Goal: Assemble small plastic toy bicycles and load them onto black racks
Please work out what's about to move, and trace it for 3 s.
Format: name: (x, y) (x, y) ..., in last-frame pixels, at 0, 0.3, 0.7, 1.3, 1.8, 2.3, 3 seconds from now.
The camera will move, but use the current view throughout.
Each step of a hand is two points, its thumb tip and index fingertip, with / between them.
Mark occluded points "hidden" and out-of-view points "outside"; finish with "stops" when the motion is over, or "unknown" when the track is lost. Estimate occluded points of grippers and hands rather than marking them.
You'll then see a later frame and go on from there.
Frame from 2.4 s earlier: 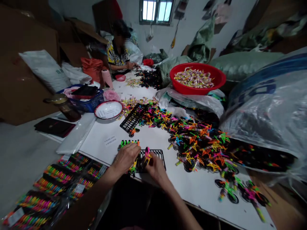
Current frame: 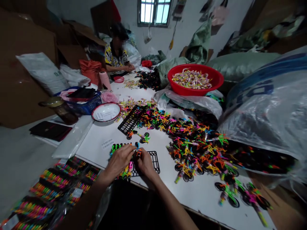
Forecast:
green toy bicycle: (143, 137) (143, 137) (143, 137) (147, 142) (147, 166) (142, 167) (141, 162)
black plastic slotted rack: (137, 164) (137, 164) (138, 170) (138, 166) (138, 162) stops
left hand: (133, 150)/(138, 149) (136, 154)/(138, 148) (138, 157)/(137, 160) (137, 154)/(138, 156) (137, 150)/(138, 150) (135, 170)/(140, 167) (133, 167)/(134, 166)
right hand: (138, 154)/(138, 153) (136, 156)/(133, 152) (140, 147)/(140, 146) (150, 147)/(149, 146) (139, 166)/(142, 164) (141, 172)/(137, 170) (142, 171)/(139, 169)

